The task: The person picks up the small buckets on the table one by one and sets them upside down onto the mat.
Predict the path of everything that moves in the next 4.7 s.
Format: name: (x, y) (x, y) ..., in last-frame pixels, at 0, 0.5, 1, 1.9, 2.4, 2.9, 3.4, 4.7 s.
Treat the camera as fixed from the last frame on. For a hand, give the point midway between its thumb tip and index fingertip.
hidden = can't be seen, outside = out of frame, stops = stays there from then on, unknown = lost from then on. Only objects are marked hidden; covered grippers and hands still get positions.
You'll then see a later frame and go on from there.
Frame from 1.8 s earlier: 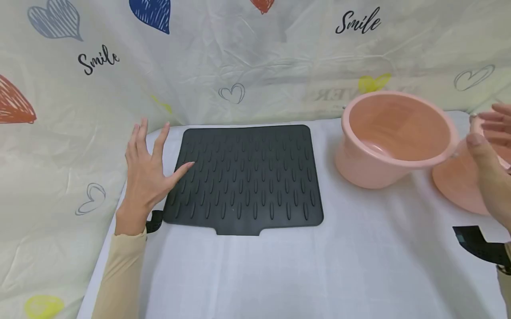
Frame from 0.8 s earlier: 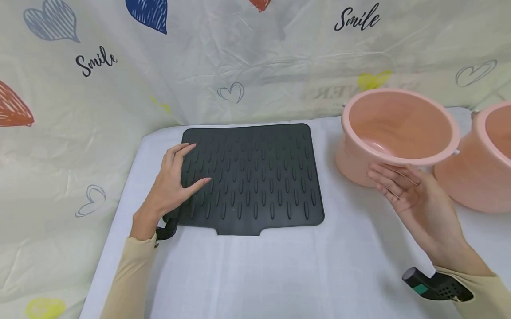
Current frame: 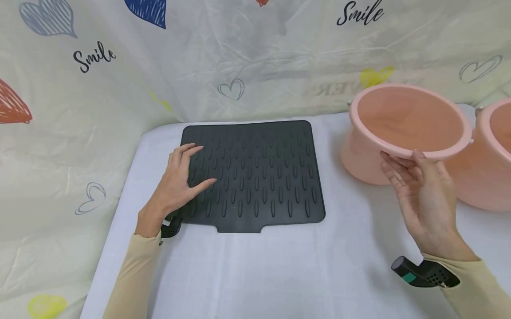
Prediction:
pink bucket with gray handle: (402, 135) (366, 132) (333, 130) (283, 138) (273, 141) (268, 144) (259, 145) (249, 133)
left hand: (213, 165) (217, 167) (224, 160) (227, 151) (221, 157) (214, 169) (215, 169) (205, 158)

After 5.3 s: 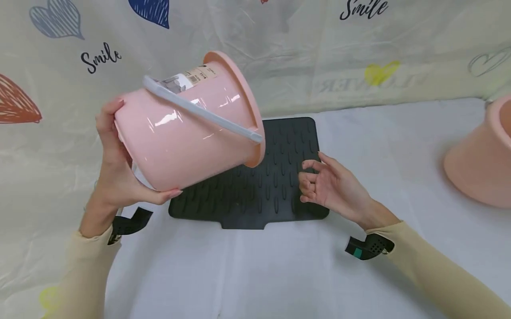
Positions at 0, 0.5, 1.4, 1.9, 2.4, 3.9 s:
pink bucket with gray handle: (188, 124) (189, 148) (196, 161) (196, 169) (193, 161) (191, 157)
left hand: (161, 146) (172, 160) (192, 159) (201, 159) (200, 146) (199, 138)
right hand: (318, 160) (320, 165) (323, 171) (320, 175) (321, 178) (319, 182)

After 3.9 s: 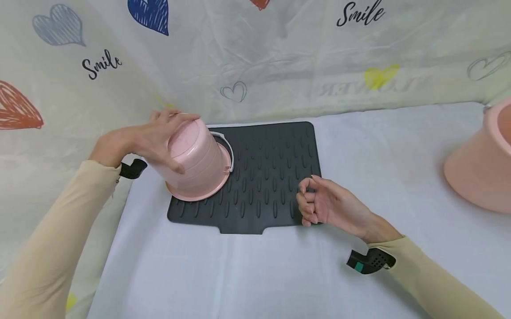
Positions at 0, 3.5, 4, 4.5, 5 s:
pink bucket with gray handle: (190, 161) (171, 164) stops
pink bucket with gray handle: (485, 159) hidden hidden hidden (348, 116)
left hand: (197, 143) (185, 130) (198, 136) (226, 148) (251, 161)

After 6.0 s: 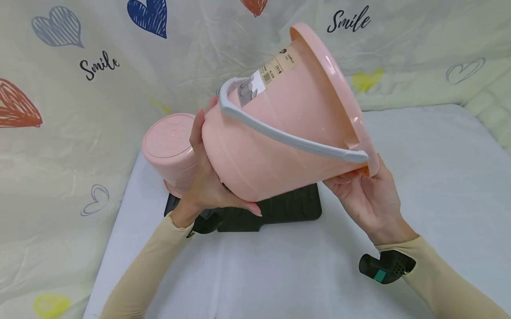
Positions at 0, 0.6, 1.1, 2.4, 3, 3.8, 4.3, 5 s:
pink bucket with gray handle: (289, 124) (292, 125) (291, 128) (272, 115) (271, 131) (265, 147) (271, 150) (270, 155)
left hand: (239, 166) (245, 182) (247, 177) (259, 130) (274, 123) (279, 125) (292, 125) (293, 128)
right hand: (361, 142) (367, 160) (359, 158) (318, 199) (318, 210) (321, 214) (315, 216) (312, 217)

